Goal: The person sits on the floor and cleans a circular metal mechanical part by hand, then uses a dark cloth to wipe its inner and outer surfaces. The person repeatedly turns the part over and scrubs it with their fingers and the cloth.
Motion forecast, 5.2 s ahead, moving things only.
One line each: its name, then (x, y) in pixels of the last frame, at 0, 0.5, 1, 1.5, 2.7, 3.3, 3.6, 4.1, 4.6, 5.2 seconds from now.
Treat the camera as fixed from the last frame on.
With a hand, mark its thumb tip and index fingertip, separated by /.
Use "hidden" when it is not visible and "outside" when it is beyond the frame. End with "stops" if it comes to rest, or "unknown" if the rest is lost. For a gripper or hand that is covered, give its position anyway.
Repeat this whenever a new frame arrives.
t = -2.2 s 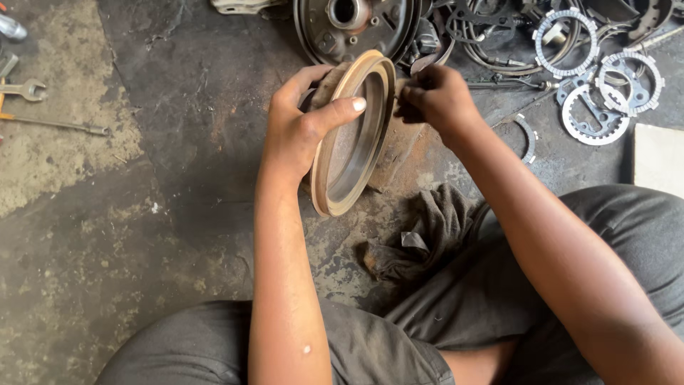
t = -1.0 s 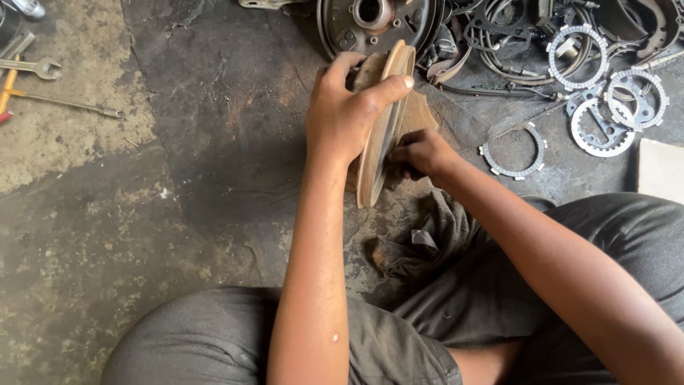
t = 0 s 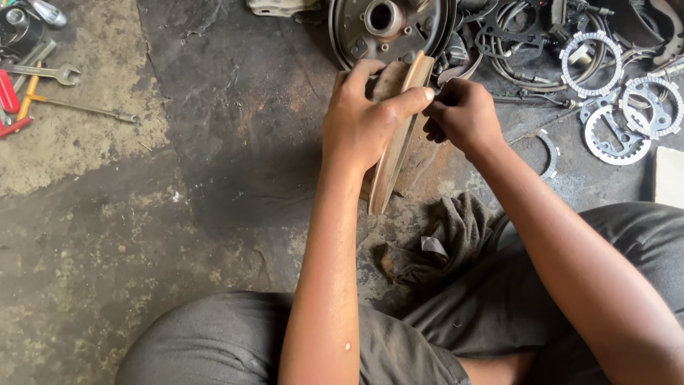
rusty metal brake drum: (395, 130) (396, 131) (396, 134) (399, 132) (395, 131) (400, 132) (396, 137) (400, 137) (409, 131) (402, 130)
left hand: (423, 97)/(388, 71) (427, 98)/(394, 72) (427, 99)/(390, 71) (430, 97)/(394, 67) (429, 102)/(396, 67) (433, 101)/(389, 64) (429, 107)/(394, 71) (433, 101)/(389, 67) (444, 103)/(402, 65) (436, 93)/(392, 61)
right hand: (429, 101)/(432, 103) (431, 95)/(436, 99) (406, 151)/(408, 153) (427, 109)/(428, 107) (411, 143)/(409, 141) (429, 105)/(430, 102) (409, 145)/(408, 138) (421, 123)/(418, 122) (421, 124)/(418, 130) (408, 159)/(400, 162)

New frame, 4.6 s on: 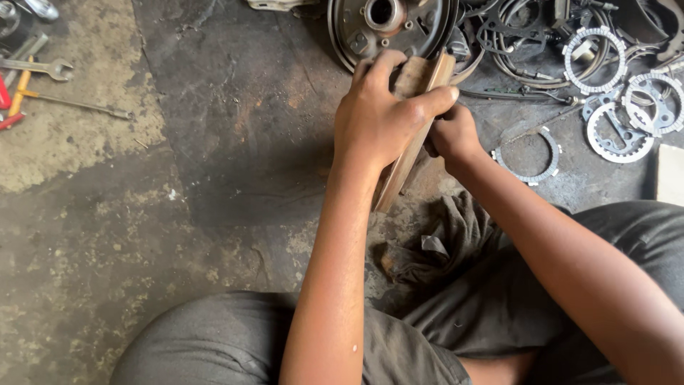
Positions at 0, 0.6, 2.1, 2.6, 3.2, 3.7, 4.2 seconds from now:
rusty metal brake drum: (410, 128) (403, 127) (402, 145) (394, 142) (409, 128) (392, 128) (388, 123)
small folded piece of sandpaper: hidden hidden (488, 72) (433, 66) (468, 62) (416, 141) hidden
left hand: (447, 99)/(403, 60) (438, 89)/(393, 56) (361, 81)/(339, 40) (409, 132)/(378, 67) (425, 142)/(354, 29) (407, 108)/(333, 29) (402, 102)/(360, 44)
right hand: (422, 121)/(418, 126) (408, 156)/(400, 159) (498, 72)/(484, 67) (445, 54)/(431, 66) (483, 61)/(474, 76) (413, 140)/(418, 143) (398, 157)/(397, 160)

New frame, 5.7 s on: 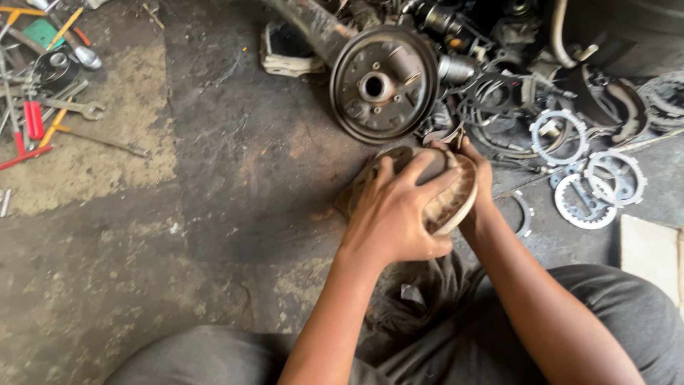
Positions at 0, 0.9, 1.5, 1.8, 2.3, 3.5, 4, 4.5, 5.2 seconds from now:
rusty metal brake drum: (419, 192) (420, 192) (376, 191) (368, 196) (375, 185) (398, 185) (404, 188) stops
small folded piece of sandpaper: (461, 140) (465, 138) (438, 131) hidden hidden (369, 135) (399, 138) (370, 140) hidden
left hand: (436, 247)/(454, 174) (429, 228)/(405, 124) (340, 155)/(349, 145) (318, 168)/(322, 170) (303, 161)/(295, 163) (332, 156)/(347, 162) (344, 146)/(356, 155) (345, 145)/(360, 159) (348, 146)/(360, 152)
right hand: (465, 137)/(436, 143) (473, 137)/(461, 137) (451, 128)/(440, 135) (414, 207)/(398, 207) (430, 240)/(420, 231) (374, 146)/(368, 139) (399, 140)/(402, 135) (376, 153)/(367, 139) (371, 156)/(360, 147)

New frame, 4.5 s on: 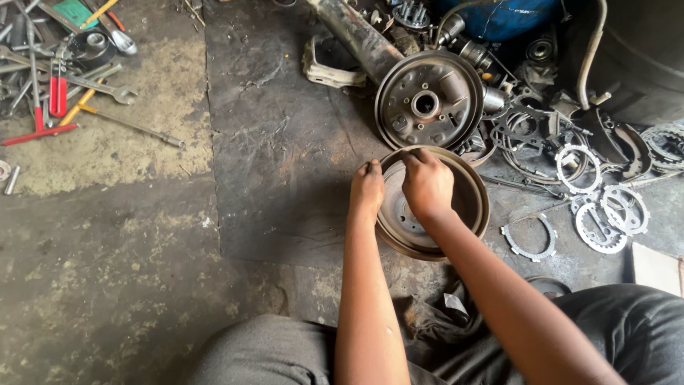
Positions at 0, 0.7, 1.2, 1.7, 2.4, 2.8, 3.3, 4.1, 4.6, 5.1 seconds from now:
small folded piece of sandpaper: (406, 155) hidden hidden hidden hidden (412, 163) (431, 164) hidden hidden hidden
left hand: (374, 160)/(385, 174) (375, 161)/(384, 168) (372, 159)/(380, 164) (373, 161)/(376, 165) (375, 162)/(388, 158) (372, 171)/(371, 180) (382, 179)/(366, 176) (383, 195)/(375, 169) (391, 178)/(389, 165) (381, 194)/(374, 167)
right hand: (411, 167)/(403, 154) (409, 170)/(399, 160) (408, 171)/(395, 158) (399, 180)/(397, 173) (414, 170)/(411, 161) (408, 164)/(409, 158) (424, 160)/(427, 157) (411, 155)/(412, 156) (402, 180)/(394, 171) (392, 179)/(386, 171)

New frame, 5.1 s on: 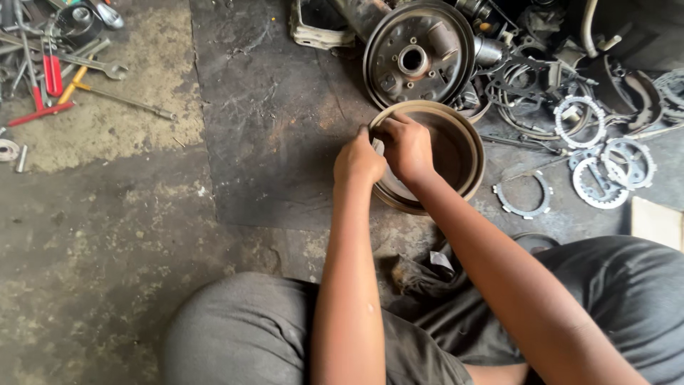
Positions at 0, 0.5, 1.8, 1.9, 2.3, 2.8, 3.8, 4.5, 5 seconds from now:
rusty metal brake drum: (425, 156) (427, 155) (428, 154) (430, 153) (430, 150) (438, 156) (435, 146) stops
left hand: (374, 154)/(367, 127) (386, 167)/(355, 124) (390, 167)/(363, 131) (384, 171)/(365, 132) (389, 156)/(367, 107) (393, 163)/(373, 127) (401, 154)/(387, 151) (396, 162)/(366, 137) (387, 161)/(365, 135)
right hand: (384, 139)/(378, 130) (424, 108)/(428, 106) (427, 101)/(434, 102) (428, 98)/(435, 98) (397, 142)/(390, 133) (410, 116)/(416, 113) (462, 89)/(464, 90) (447, 108)/(448, 100) (422, 124)/(437, 118)

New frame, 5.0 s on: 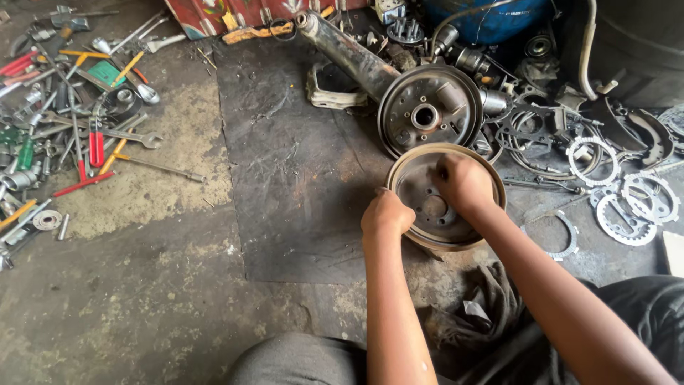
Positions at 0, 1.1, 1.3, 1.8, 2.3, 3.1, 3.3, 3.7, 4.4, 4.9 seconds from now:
rusty metal brake drum: (445, 197) (442, 198) (443, 195) (443, 194) (454, 190) (449, 185) (446, 190) (455, 187) stops
left hand: (398, 212)/(375, 188) (386, 188)/(382, 188) (390, 181)/(387, 188) (388, 181)/(390, 185) (393, 178)/(400, 182) (391, 183)/(396, 178) (395, 185)/(403, 175) (406, 177)/(394, 164) (409, 179)/(399, 171) (403, 179)/(395, 176)
right hand: (428, 176)/(441, 169) (428, 149)/(427, 134) (429, 149)/(437, 139) (430, 148)/(433, 144) (421, 169)/(409, 161) (458, 240)/(436, 232) (493, 222)/(479, 218) (512, 163)/(514, 152) (468, 150)/(467, 148) (441, 145)/(447, 140)

